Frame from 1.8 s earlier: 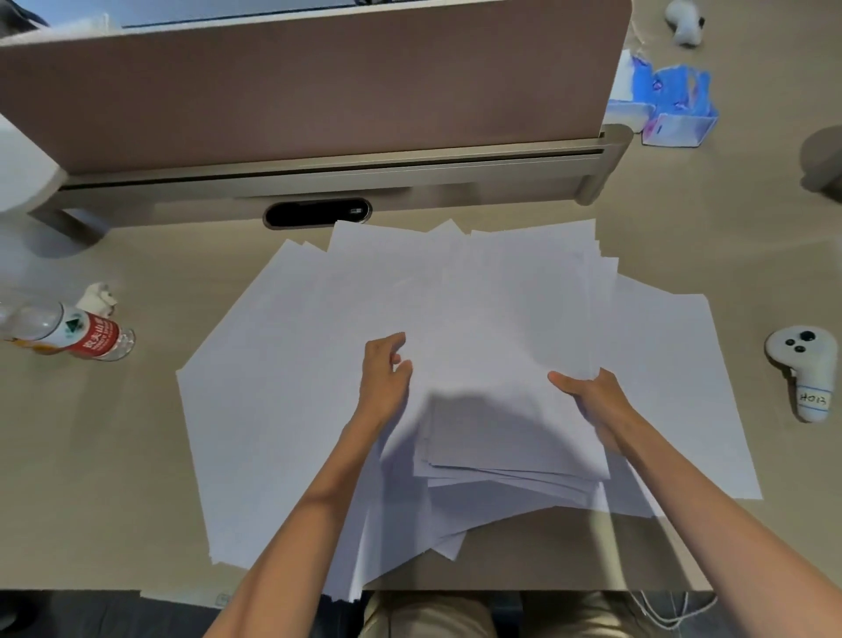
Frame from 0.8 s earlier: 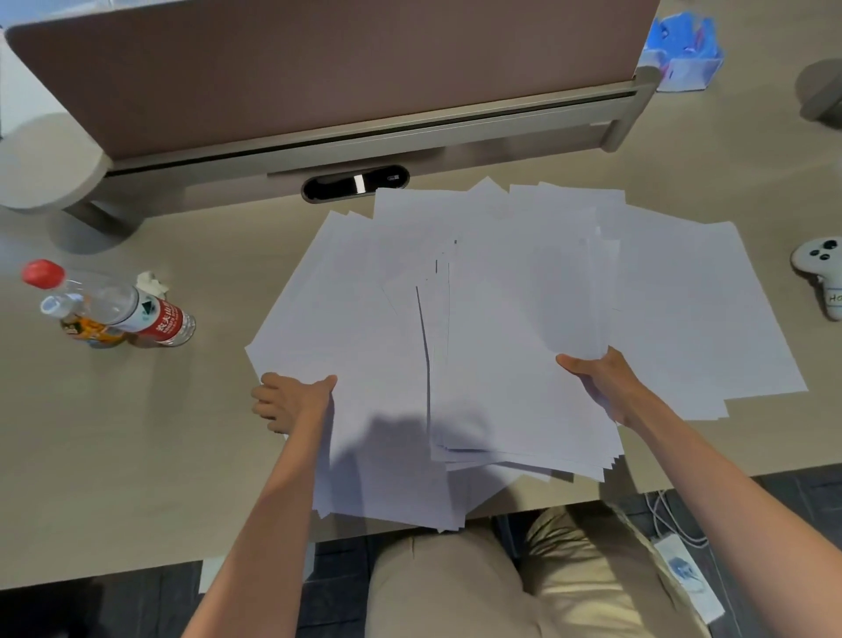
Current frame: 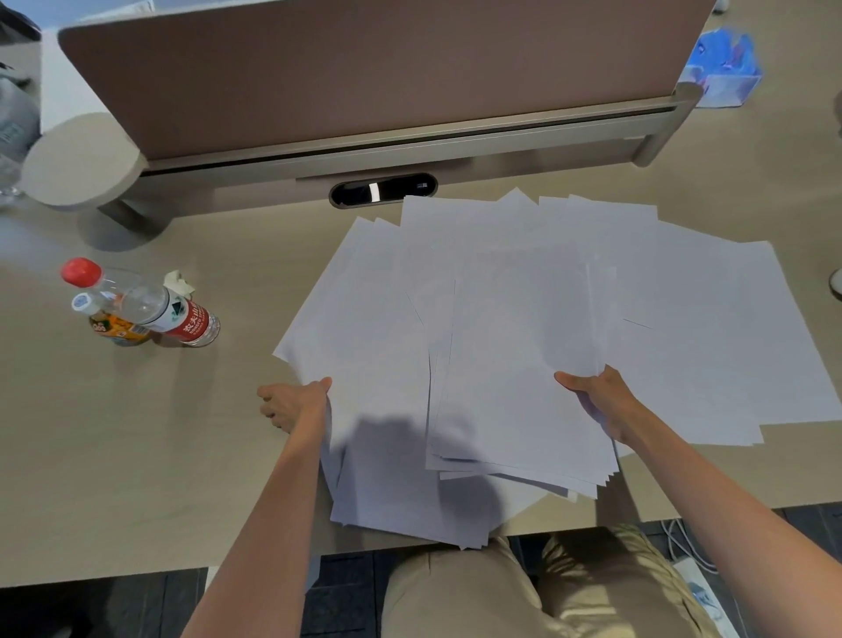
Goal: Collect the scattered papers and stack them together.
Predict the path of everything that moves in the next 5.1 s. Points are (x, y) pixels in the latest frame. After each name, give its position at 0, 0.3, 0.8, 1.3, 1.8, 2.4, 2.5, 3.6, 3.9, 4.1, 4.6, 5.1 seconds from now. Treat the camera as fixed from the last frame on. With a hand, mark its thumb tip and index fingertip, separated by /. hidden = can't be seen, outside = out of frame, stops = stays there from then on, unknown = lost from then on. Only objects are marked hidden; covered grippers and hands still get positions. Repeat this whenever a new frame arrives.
stack of white papers: (520, 368) (522, 368) (520, 376) (521, 386) (508, 378) (510, 385) (510, 385) (528, 405) (528, 402) (524, 401) (518, 398) (521, 384)
few white paper sheets: (382, 421) (375, 419) (381, 425) (415, 413) (361, 376) (370, 304) (390, 312) hidden hidden hidden hidden hidden
left hand: (331, 383)/(280, 397) (332, 369)/(330, 363) (339, 404)/(356, 400) (378, 432)/(373, 418) (289, 385)/(308, 371) (295, 315)/(303, 324) (327, 321)/(336, 313) (472, 349)/(483, 356) (472, 357)/(462, 340) (462, 361)/(464, 340) (470, 379)/(433, 367) (456, 374)/(437, 362)
right hand: (554, 377)/(564, 358) (556, 376)/(567, 358) (556, 380)/(568, 361) (553, 393)/(565, 373) (547, 388)/(564, 374) (545, 359)/(584, 319) (535, 341)/(545, 324) (578, 370)/(600, 359) (587, 380)/(593, 370) (569, 380)/(580, 371) (582, 387)/(593, 384) (562, 376)/(566, 360)

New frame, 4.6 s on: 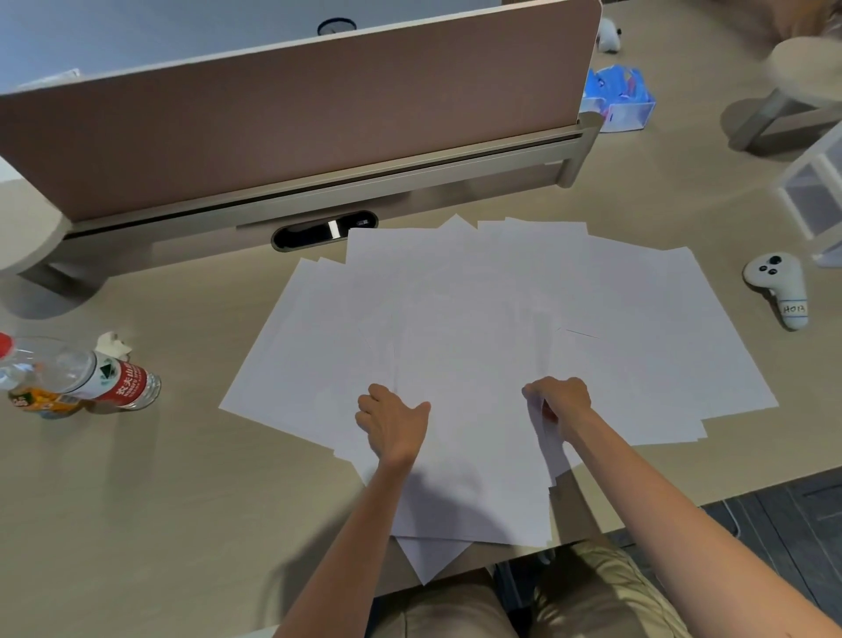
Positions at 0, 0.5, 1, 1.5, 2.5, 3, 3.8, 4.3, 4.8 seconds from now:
stack of white papers: (474, 421) (474, 407) (510, 363) (526, 342) (510, 339) (484, 357) (467, 395) (485, 364) (525, 316)
left hand: (425, 407)/(387, 400) (410, 404)/(391, 394) (399, 304)/(389, 298) (422, 318)/(377, 295) (376, 337)/(368, 347) (401, 428)/(397, 451) (429, 397)/(421, 402) (436, 364)/(424, 346) (481, 312)/(470, 296)
right hand: (534, 402)/(543, 397) (512, 393)/(515, 377) (550, 341)/(547, 323) (545, 310)/(545, 301) (545, 318)/(551, 304) (524, 340)/(533, 333) (489, 352)/(493, 337) (535, 322)/(542, 307) (582, 263)/(582, 248)

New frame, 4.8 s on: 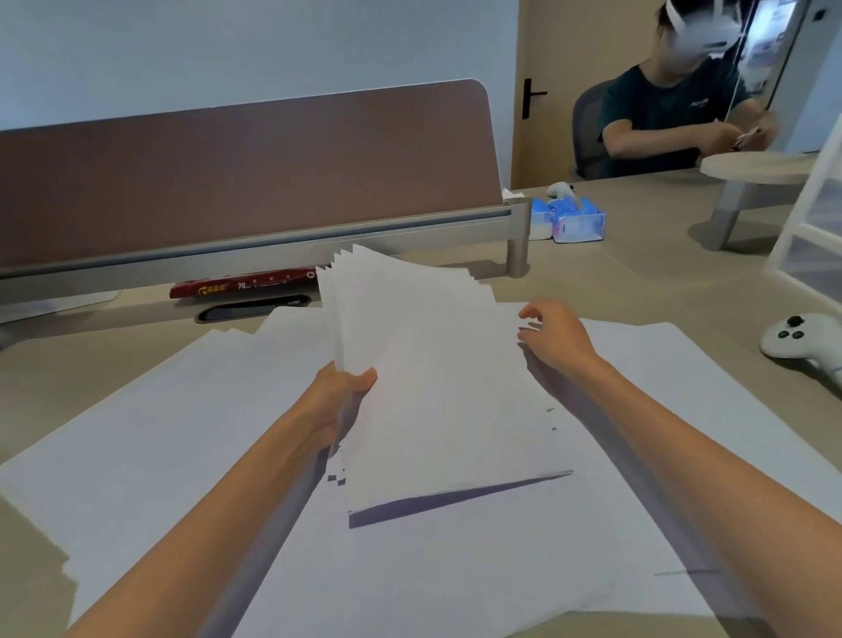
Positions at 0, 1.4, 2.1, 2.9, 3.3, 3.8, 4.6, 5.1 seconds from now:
stack of white papers: (434, 381) (433, 397) (453, 386) (318, 411) (301, 429) stops
small bunch of white paper sheets: (151, 434) (151, 434) (151, 434) (145, 438) (155, 445) (157, 436) (130, 430) (133, 394)
left hand: (376, 374)/(372, 361) (362, 402)/(349, 401) (401, 388)/(393, 381) (171, 391)/(168, 377) (148, 394)/(120, 393) (142, 409)/(107, 421) (111, 405)/(92, 409) (52, 359)/(59, 379)
right hand: (522, 332)/(523, 318) (539, 376)/(537, 374) (504, 367)/(509, 350) (369, 382)/(381, 355) (354, 392)/(364, 364) (360, 394)/(365, 376) (357, 397)/(362, 376) (363, 396)/(369, 372)

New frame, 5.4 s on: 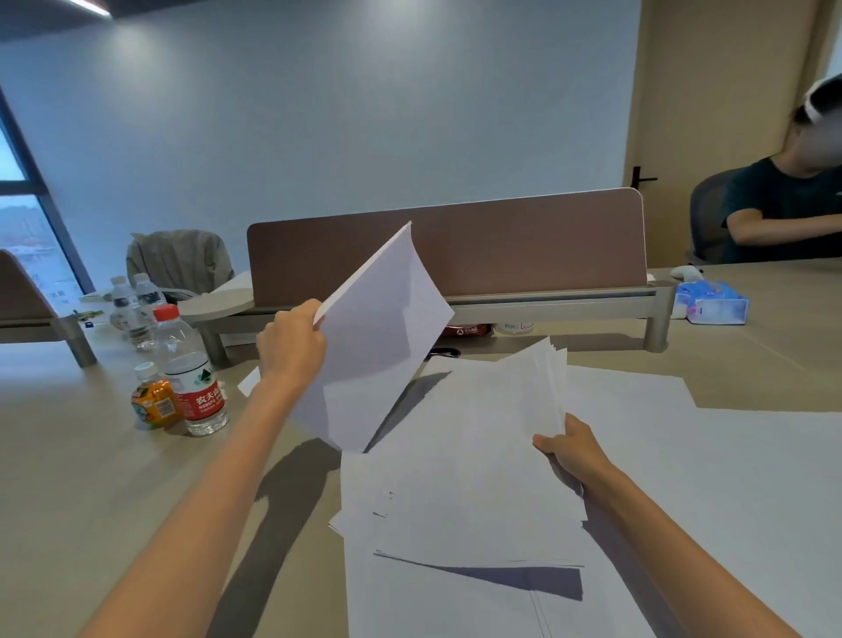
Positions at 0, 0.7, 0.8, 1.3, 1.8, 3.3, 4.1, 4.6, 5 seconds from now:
stack of white papers: (480, 460) (533, 502) (545, 500) (495, 482) (524, 503) (527, 544) (532, 552) (484, 527) (469, 529)
small bunch of white paper sheets: (368, 349) (443, 382) (461, 413) (492, 455) hidden hidden hidden hidden hidden
left hand: (309, 315)/(315, 320) (383, 379)/(385, 388) (400, 410)/(405, 419) (439, 447)/(425, 434) (348, 484)/(348, 484) (373, 489)/(339, 482) (354, 484)/(344, 491) (388, 480)/(390, 495) (406, 521)/(406, 529)
right hand: (539, 442)/(538, 428) (564, 433)/(565, 445) (565, 428)/(571, 441) (547, 455)/(558, 453) (569, 475)/(555, 445) (563, 504)/(558, 482) (565, 508)/(556, 482) (547, 499)/(533, 470) (513, 507)/(509, 472)

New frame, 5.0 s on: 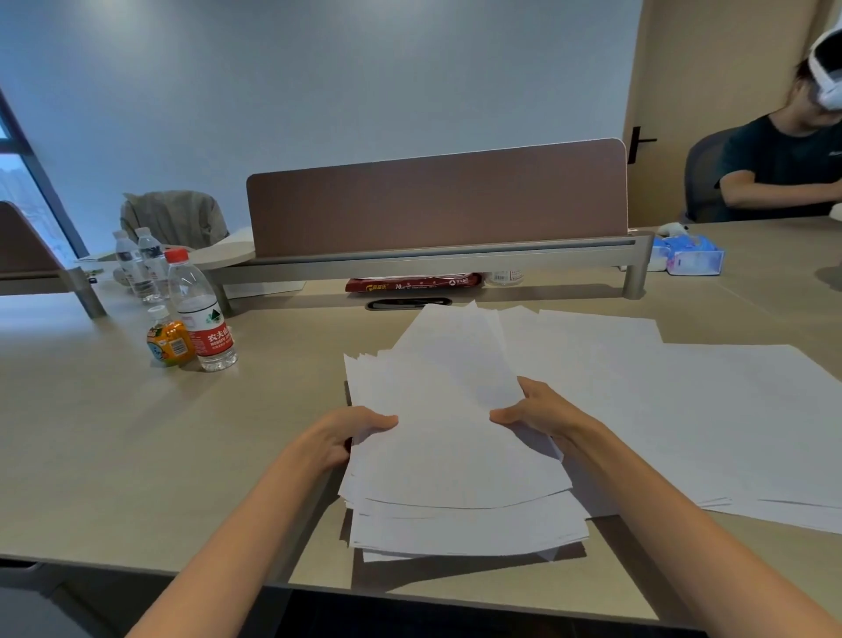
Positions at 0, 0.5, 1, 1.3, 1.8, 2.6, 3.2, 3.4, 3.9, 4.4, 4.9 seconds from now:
stack of white papers: (454, 434) (435, 420) (372, 377) (370, 356) (433, 353) (407, 389) (410, 393) (406, 385) (404, 391) (459, 419) (459, 411)
single white paper sheet: hidden hidden hidden hidden hidden (495, 336) (506, 331) (522, 292) (527, 281) (481, 381) (467, 386)
left hand: (399, 427)/(400, 435) (376, 404)/(374, 389) (313, 358)/(306, 343) (310, 341)/(300, 328) (382, 346)/(383, 347) (358, 373)/(359, 366) (359, 374)/(362, 367) (353, 377)/(350, 375) (355, 381)/(334, 381) (404, 366)/(412, 383) (415, 397)/(418, 394)
right hand: (492, 415)/(490, 390) (515, 384)/(507, 410) (515, 402)/(510, 383) (548, 383)/(549, 364) (592, 378)/(623, 365) (507, 361)/(514, 372) (530, 336)/(538, 348) (566, 323)/(573, 333) (573, 324)/(568, 337) (543, 375)/(576, 380) (521, 390)/(545, 399)

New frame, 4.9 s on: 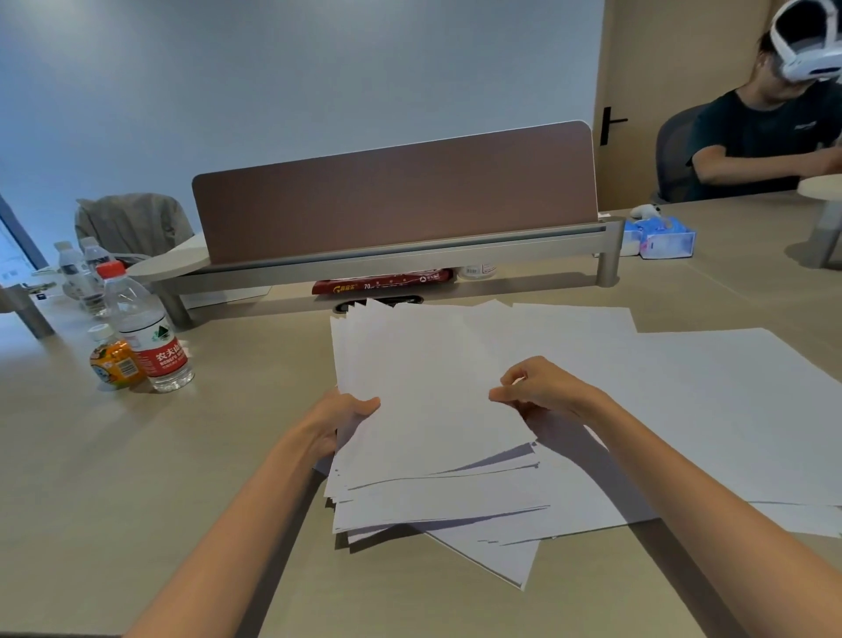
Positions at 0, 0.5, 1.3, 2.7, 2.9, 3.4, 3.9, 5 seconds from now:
stack of white papers: (428, 421) (413, 397) (406, 415) (326, 356) (324, 345) (404, 374) (473, 425) (539, 391)
bunch of several white paper sheets: (572, 428) (579, 415) (571, 438) (555, 312) (549, 302) (521, 341) (486, 419) hidden
loose white paper sheets: (730, 414) (730, 414) (730, 414) (730, 414) (730, 414) (730, 414) (730, 414) (711, 415)
left hand: (379, 409)/(384, 405) (364, 393)/(369, 385) (361, 402)/(364, 388) (274, 367)/(259, 356) (274, 362)/(259, 345) (392, 368)/(395, 362) (422, 395)/(420, 400) (487, 384)/(487, 365)
right hand: (490, 396)/(515, 404) (573, 379)/(617, 365) (537, 370)/(565, 346) (612, 295)/(616, 281) (604, 285)/(608, 273) (562, 306)/(561, 294) (519, 367)/(516, 362) (663, 362)/(722, 343)

